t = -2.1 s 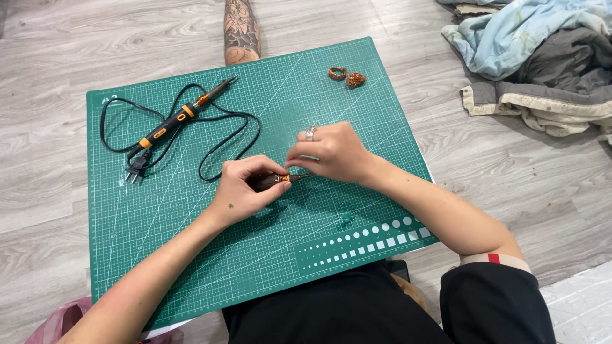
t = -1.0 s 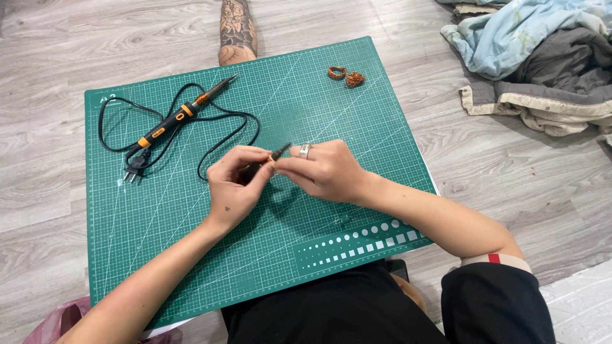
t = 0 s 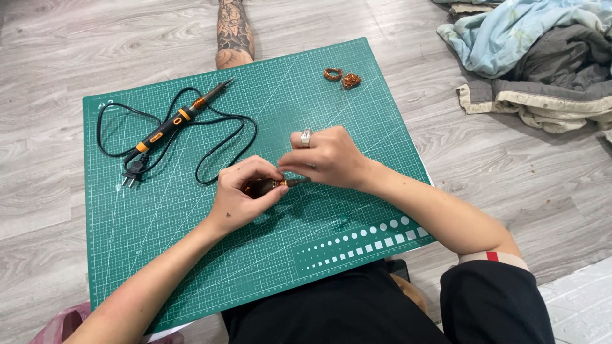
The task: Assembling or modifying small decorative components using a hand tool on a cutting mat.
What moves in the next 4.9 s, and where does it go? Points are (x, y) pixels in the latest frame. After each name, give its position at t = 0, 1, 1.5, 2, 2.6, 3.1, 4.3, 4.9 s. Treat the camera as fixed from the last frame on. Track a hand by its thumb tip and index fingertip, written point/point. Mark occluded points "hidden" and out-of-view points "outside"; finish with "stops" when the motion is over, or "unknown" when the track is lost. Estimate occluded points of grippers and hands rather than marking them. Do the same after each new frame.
brown-handled screwdriver: (266, 186) (259, 168) (264, 175) (260, 169) (273, 186) (265, 174) (260, 177) (268, 189)
copper wire coil: (283, 183) (271, 159) (279, 167) (272, 161) (291, 183) (282, 168) (272, 171) (284, 186)
left hand: (286, 185)/(281, 178) (267, 161)/(267, 155) (280, 170)/(275, 164) (271, 163)/(268, 159) (292, 192)/(283, 171) (278, 169)/(278, 163) (279, 176)/(269, 163) (287, 192)/(282, 176)
right hand: (281, 162)/(283, 163) (285, 171)/(279, 173) (297, 163)/(284, 165) (303, 168)/(294, 174) (287, 162)/(287, 166) (286, 165)/(288, 170) (292, 169)/(285, 174) (284, 165)/(288, 167)

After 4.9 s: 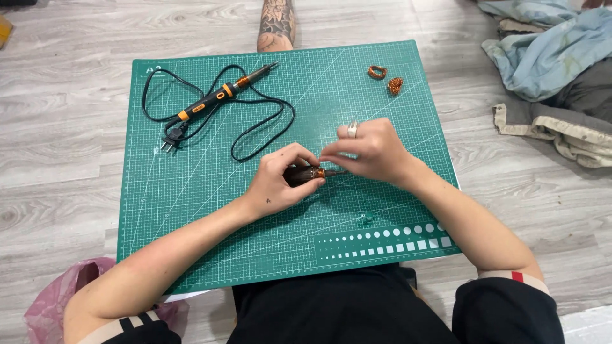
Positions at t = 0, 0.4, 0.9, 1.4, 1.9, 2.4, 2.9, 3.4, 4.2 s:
brown-handled screwdriver: (303, 174) (297, 169) (290, 159) (298, 169) (303, 172) (300, 172) (289, 155) (291, 160) (301, 177)
copper wire coil: (319, 173) (314, 166) (306, 153) (314, 166) (319, 171) (315, 169) (303, 149) (305, 156) (316, 178)
left hand: (321, 179)/(319, 163) (316, 168)/(314, 163) (307, 156)/(302, 148) (317, 170)/(313, 164) (318, 174)/(317, 163) (317, 170)/(318, 167) (304, 151)/(302, 144) (307, 158)/(305, 150) (322, 182)/(318, 176)
right hand: (322, 153)/(326, 154) (317, 165)/(320, 165) (330, 153)/(319, 158) (325, 154)/(321, 155) (320, 158)/(331, 164) (319, 167)/(327, 168) (325, 155)/(315, 156) (324, 160)/(317, 163) (320, 171)/(324, 173)

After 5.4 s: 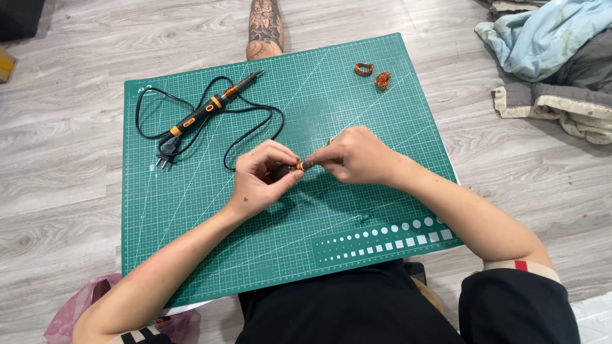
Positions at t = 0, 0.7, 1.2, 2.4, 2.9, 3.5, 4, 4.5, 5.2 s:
brown-handled screwdriver: (286, 171) (290, 179) (291, 180) (292, 184) (292, 183) (289, 175) (286, 168) (279, 163) (293, 179)
copper wire coil: (300, 165) (307, 176) (309, 179) (307, 183) (307, 182) (304, 169) (302, 160) (294, 155) (308, 177)
left hand: (301, 170)/(295, 160) (307, 181)/(304, 173) (310, 183)/(306, 172) (311, 186)/(310, 179) (312, 183)/(310, 178) (307, 173)/(304, 168) (303, 166)/(300, 162) (296, 156)/(292, 151) (307, 185)/(306, 167)
right hand: (322, 157)/(312, 164) (315, 162)/(314, 163) (311, 157)/(317, 157) (306, 174)/(314, 174) (304, 177)/(319, 175) (308, 168)/(317, 168) (309, 166)/(314, 166) (315, 160)/(314, 161) (307, 157)/(319, 158)

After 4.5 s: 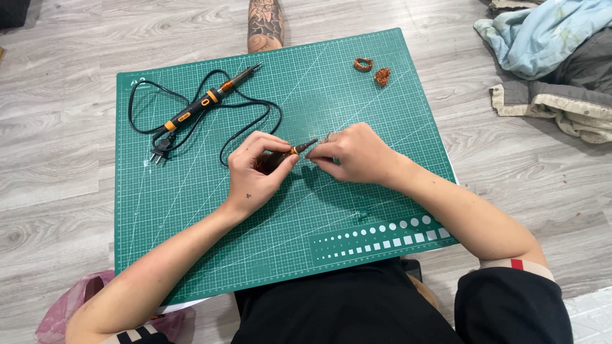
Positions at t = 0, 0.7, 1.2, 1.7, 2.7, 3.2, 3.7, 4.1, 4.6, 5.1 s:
brown-handled screwdriver: (278, 159) (293, 175) (292, 170) (284, 157) (290, 171) (293, 174) (290, 170) (288, 166) (278, 156) (276, 157)
copper wire coil: (294, 151) (308, 174) (308, 166) (297, 150) (305, 170) (307, 173) (307, 167) (303, 162) (292, 149) (289, 150)
left hand: (296, 152)/(291, 147) (306, 181)/(305, 163) (306, 175)/(309, 159) (301, 160)/(295, 143) (307, 181)/(307, 154) (308, 181)/(308, 161) (309, 177)/(306, 163) (308, 173)/(304, 158) (298, 156)/(290, 144) (293, 156)/(287, 147)
right hand: (315, 156)/(313, 157) (307, 153)/(319, 154) (308, 164)/(321, 170) (315, 154)/(313, 157) (306, 144)/(323, 149) (302, 148)/(320, 155) (304, 157)/(319, 158) (304, 161)/(315, 159) (308, 155)/(310, 155) (311, 152)/(306, 150)

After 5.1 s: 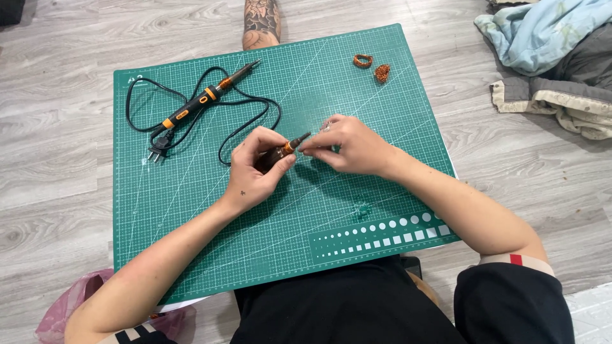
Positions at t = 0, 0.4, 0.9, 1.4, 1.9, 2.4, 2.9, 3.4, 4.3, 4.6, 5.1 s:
brown-handled screwdriver: (274, 156) (292, 176) (291, 170) (285, 172) (276, 164) (274, 164) (282, 159) (283, 158) (278, 157) (266, 149) (277, 160)
copper wire coil: (288, 148) (309, 173) (307, 170) (304, 166) (293, 154) (290, 154) (290, 151) (291, 150) (289, 149) (277, 139) (291, 153)
left hand: (291, 154)/(285, 146) (310, 182)/(306, 170) (310, 182)/(305, 158) (308, 175)/(304, 162) (301, 158)/(298, 148) (295, 156)/(292, 151) (297, 156)/(294, 147) (295, 154)/(292, 142) (297, 155)/(288, 144) (286, 143)/(275, 133) (299, 159)/(293, 146)
right hand: (309, 150)/(305, 148) (308, 151)/(311, 152) (304, 146)/(309, 151) (306, 154)/(313, 156) (305, 156)/(305, 158) (309, 157)/(296, 157) (310, 157)/(303, 157) (310, 161)/(302, 162) (319, 133)/(311, 134) (313, 146)/(307, 149) (319, 140)/(318, 141)

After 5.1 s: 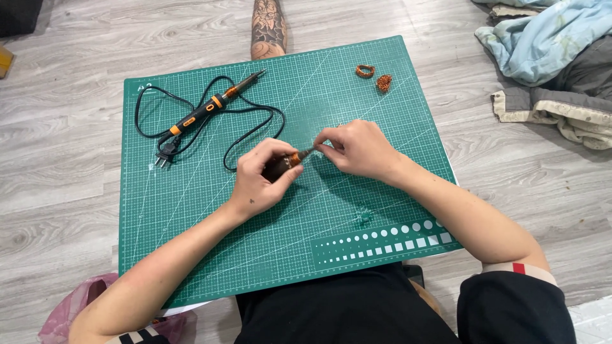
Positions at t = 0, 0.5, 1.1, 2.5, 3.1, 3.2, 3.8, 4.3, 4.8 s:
brown-handled screwdriver: (281, 165) (284, 168) (288, 170) (273, 152) (272, 142) stops
copper wire coil: (295, 159) (298, 162) (302, 165) (326, 122) (319, 147) (314, 157) (298, 168) (286, 176) (287, 177)
left hand: (302, 164)/(296, 152) (303, 167)/(298, 155) (304, 172)/(300, 153) (282, 154)/(282, 137) (293, 159)/(296, 141) (300, 167)/(303, 148) (305, 170)/(308, 160) (299, 167)/(297, 169) (298, 170)/(299, 175)
right hand: (322, 146)/(321, 147) (324, 152)/(322, 153) (325, 164)/(302, 151) (325, 131)/(320, 107) (314, 155)/(305, 144) (315, 160)/(300, 136) (310, 170)/(293, 147) (312, 159)/(304, 156) (334, 130)/(329, 138)

